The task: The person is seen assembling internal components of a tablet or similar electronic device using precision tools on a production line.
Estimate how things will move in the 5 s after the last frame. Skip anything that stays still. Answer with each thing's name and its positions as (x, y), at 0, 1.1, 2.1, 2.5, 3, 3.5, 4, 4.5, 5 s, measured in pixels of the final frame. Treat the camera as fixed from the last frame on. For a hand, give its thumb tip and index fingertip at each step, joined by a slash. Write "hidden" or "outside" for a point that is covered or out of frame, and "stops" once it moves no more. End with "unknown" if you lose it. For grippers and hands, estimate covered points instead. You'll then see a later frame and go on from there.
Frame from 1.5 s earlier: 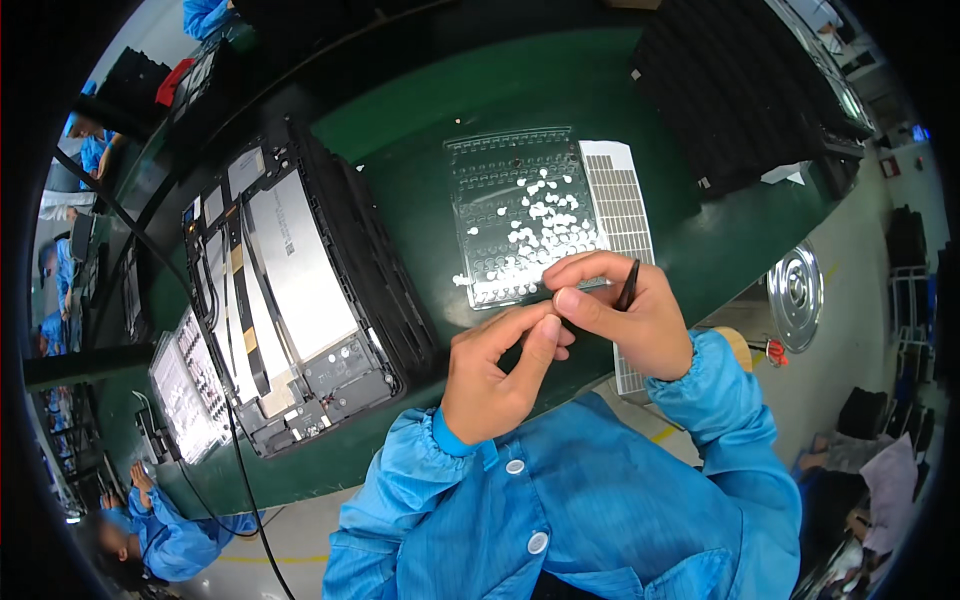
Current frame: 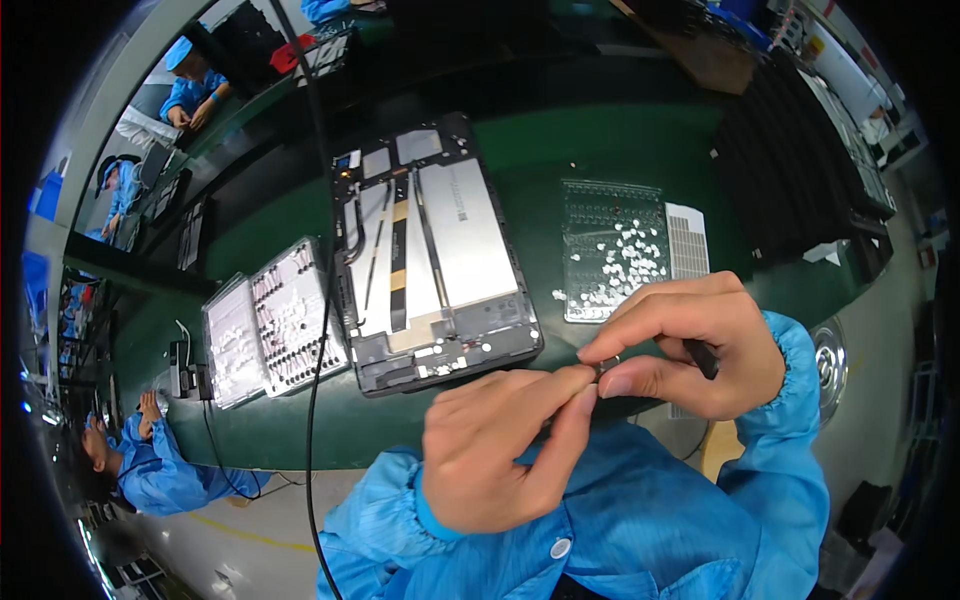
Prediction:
black tweezers: (701, 357) (494, 111) (463, 112) (458, 97) (582, 188) (568, 233) (645, 93) (573, 93) (749, 288)
open tablet assembly: (427, 258) (427, 258) (427, 258) (427, 258) (427, 258) (429, 254) (558, 95) (530, 127) (520, 121)
tiny round wired component: (603, 367) (452, 156) (446, 162) (448, 156) (461, 147) (455, 134) hidden hidden hidden
left hand: (576, 394)/(582, 366) (442, 167)/(438, 159) (425, 153)/(423, 161) (429, 154)/(433, 159) (335, 315)/(326, 285) (350, 321)/(327, 277) (369, 336)/(371, 275) (400, 376)/(400, 339) (668, 419)/(676, 394)
right hand: (607, 389)/(595, 347) (455, 152)/(462, 138) (452, 159)/(459, 127) (461, 158)/(469, 130) (527, 193)/(535, 168) (498, 237)/(504, 227) (608, 94)/(606, 92) (542, 98)/(561, 97) (775, 248)/(741, 268)

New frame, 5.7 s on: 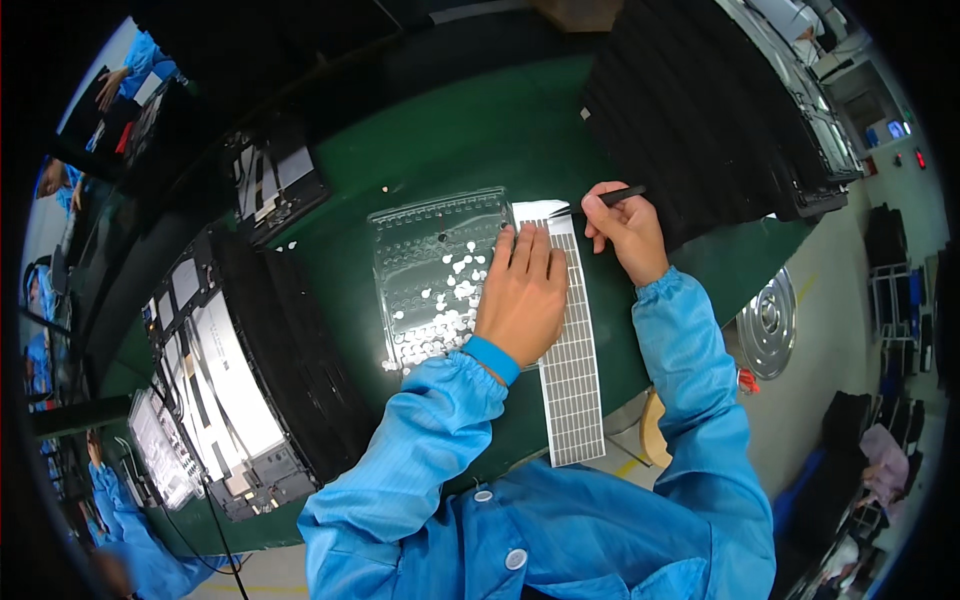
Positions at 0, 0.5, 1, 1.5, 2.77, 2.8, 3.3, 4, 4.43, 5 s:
black tweezers: (598, 201) (594, 202) (594, 203) (615, 208) (179, 231) (180, 230) (177, 233) (641, 195) (593, 198) (586, 201)
small gray adhesive strip: hidden hidden hidden (562, 230) (171, 291) (172, 290) (160, 302) hidden hidden hidden
left hand: (558, 281)/(552, 250) (563, 282)/(554, 252) (562, 280)/(554, 253) (554, 285)/(560, 245) (192, 402)/(179, 373) (189, 399)/(179, 371) (190, 364)/(174, 326) (286, 491)/(252, 431) (562, 295)/(563, 265) (547, 291)/(549, 259)
right hand: (583, 200)/(582, 197) (577, 201)/(579, 201) (578, 201)/(582, 201) (600, 204)/(602, 200) (164, 258)/(182, 244) (164, 257)/(182, 244) (164, 265)/(176, 247) (598, 189)/(599, 179) (575, 199)/(579, 193) (568, 203)/(572, 198)

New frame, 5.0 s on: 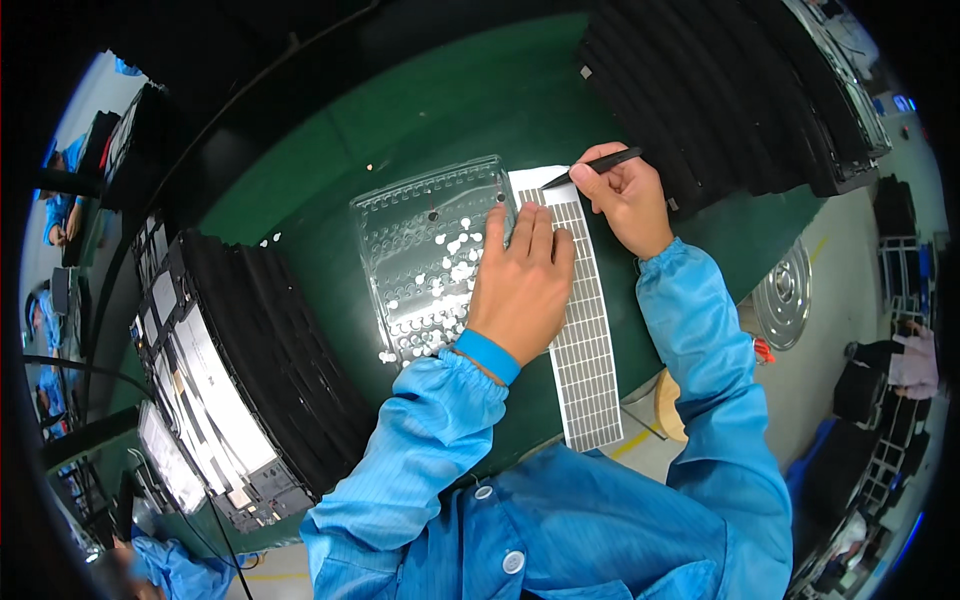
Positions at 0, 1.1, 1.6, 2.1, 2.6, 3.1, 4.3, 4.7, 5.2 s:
black tweezers: (593, 168) (595, 168) (595, 169) (611, 172) (308, 161) (196, 193) (158, 187) (309, 139) (614, 176)
small gray adhesive strip: hidden hidden hidden (556, 197) (266, 282) hidden hidden hidden hidden
left hand: (554, 267)/(555, 233) (558, 264)/(557, 230) (554, 270)/(557, 228) (553, 270)/(559, 227) (519, 476)/(523, 435) (184, 381)/(176, 353) (195, 348)/(190, 308) (196, 341)/(183, 288) (490, 498)/(512, 468)
right hand: (574, 170)/(577, 165) (576, 169)/(581, 163) (575, 170)/(581, 163) (589, 173)/(594, 166) (258, 194)/(301, 162) (171, 222)/(195, 201) (146, 236)/(158, 204) (275, 167)/(305, 135) (570, 201)/(572, 160)

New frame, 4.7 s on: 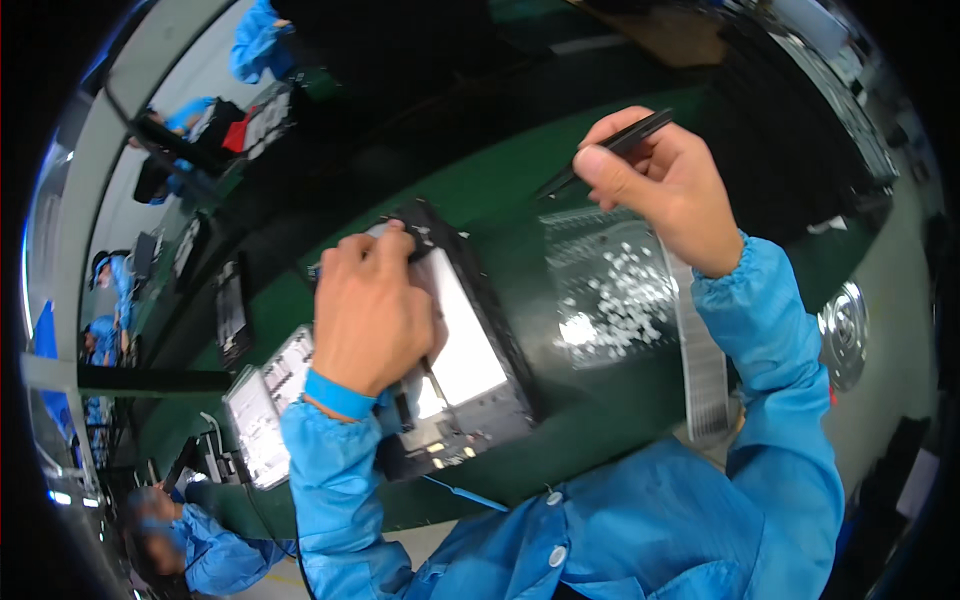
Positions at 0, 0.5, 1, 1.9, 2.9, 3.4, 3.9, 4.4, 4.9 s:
black tweezers: (607, 151) (722, 221) (696, 218) (716, 210) (615, 211) (694, 388) (474, 174) (453, 187) (542, 447)
tiny round wired component: hidden hidden hidden hidden hidden (632, 375) (417, 441) (419, 401) (457, 388)
left hand: (403, 287)/(405, 238) (652, 444)/(678, 408) (704, 395)/(703, 356) (704, 391)/(704, 353) (672, 380)/(665, 351) (634, 401)/(627, 367) (425, 462)/(430, 425) (418, 425)/(430, 391) (470, 411)/(477, 376)
right hand: (593, 159)/(591, 149) (694, 238)/(693, 208) (677, 252)/(675, 224) (691, 231)/(693, 197) (615, 215)/(609, 204) (643, 400)/(643, 381) (447, 222)/(474, 206) (445, 201)/(450, 189) (486, 395)/(457, 387)

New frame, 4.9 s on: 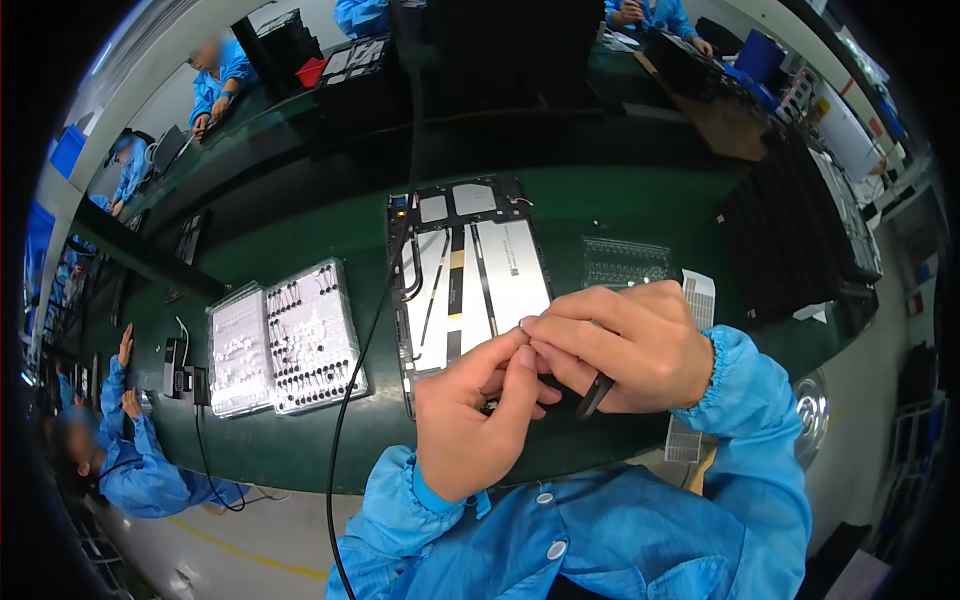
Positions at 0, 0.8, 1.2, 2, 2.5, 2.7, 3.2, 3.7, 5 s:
black tweezers: (597, 393) (675, 300) (592, 195) (567, 185) (540, 173) (529, 175) (516, 171) (504, 162) (607, 148)
open tablet assembly: (468, 285) (468, 285) (468, 285) (468, 285) (468, 285) (468, 285) (468, 285) (468, 285) (545, 171)
tiny round wired component: (525, 331) (534, 330) (491, 223) (517, 214) (501, 219) (499, 220) (494, 215) (492, 219) hidden
left hand: (527, 357)/(536, 331) (523, 341)/(522, 328) (481, 226)/(473, 234) (504, 221)/(499, 215) (489, 221)/(483, 237) (490, 223)/(482, 236) (483, 209)/(475, 214) (478, 227)/(475, 214) (410, 426)/(428, 404)
right hand: (553, 342)/(541, 322) (651, 307)/(648, 299) (557, 220)/(556, 218) (536, 214)/(534, 210) (511, 206)/(529, 199) (503, 218)/(524, 206) (503, 221)/(518, 202) (501, 222)/(521, 194) (577, 151)/(580, 156)

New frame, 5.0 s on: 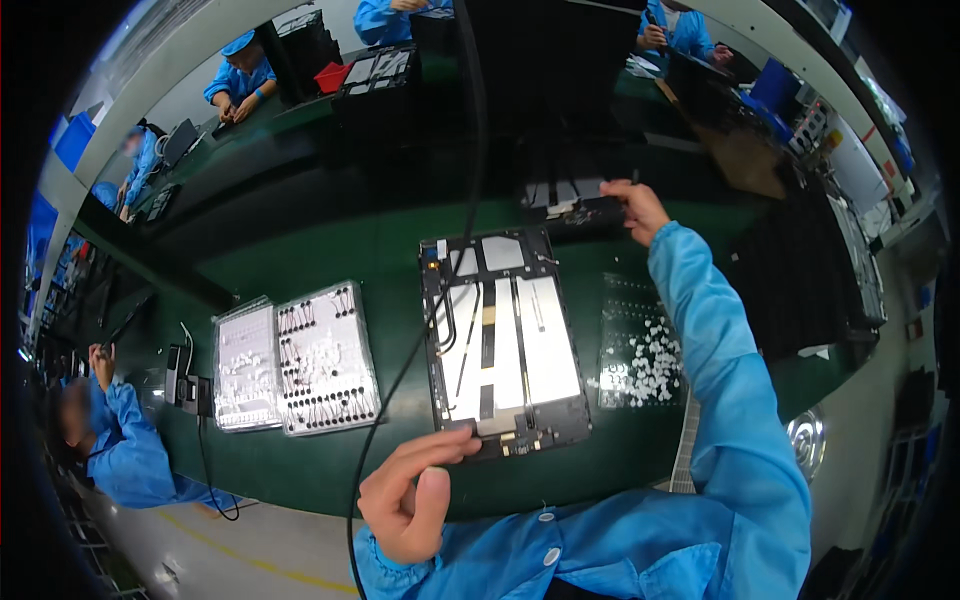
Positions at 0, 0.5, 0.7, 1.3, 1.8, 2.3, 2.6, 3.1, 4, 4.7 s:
black tweezers: (633, 181) (673, 139) (794, 333) (746, 341) (730, 315) (729, 317) (755, 326) (634, 223) (502, 213) (490, 217)
open tablet assembly: (573, 202) (553, 205) stops
small gray adhesive strip: hidden hidden hidden hidden hidden (701, 323) (670, 311) (565, 276) (462, 259) hidden
left hand: (443, 465)/(460, 443) (519, 525)/(524, 499) (616, 524)/(627, 501) (705, 386)/(710, 358) (703, 388)/(703, 356) (705, 388)/(704, 357) (704, 388)/(702, 354) (648, 457)/(657, 419) (479, 353)/(479, 317) (531, 349)/(498, 277)
right hand: (604, 183)/(606, 188) (656, 141)/(644, 152) (811, 284)/(774, 280) (736, 335)/(733, 327) (718, 312)/(714, 311) (717, 314)/(714, 312) (736, 324)/(732, 323) (600, 236)/(589, 229) (475, 230)/(480, 228) (463, 235)/(472, 232)

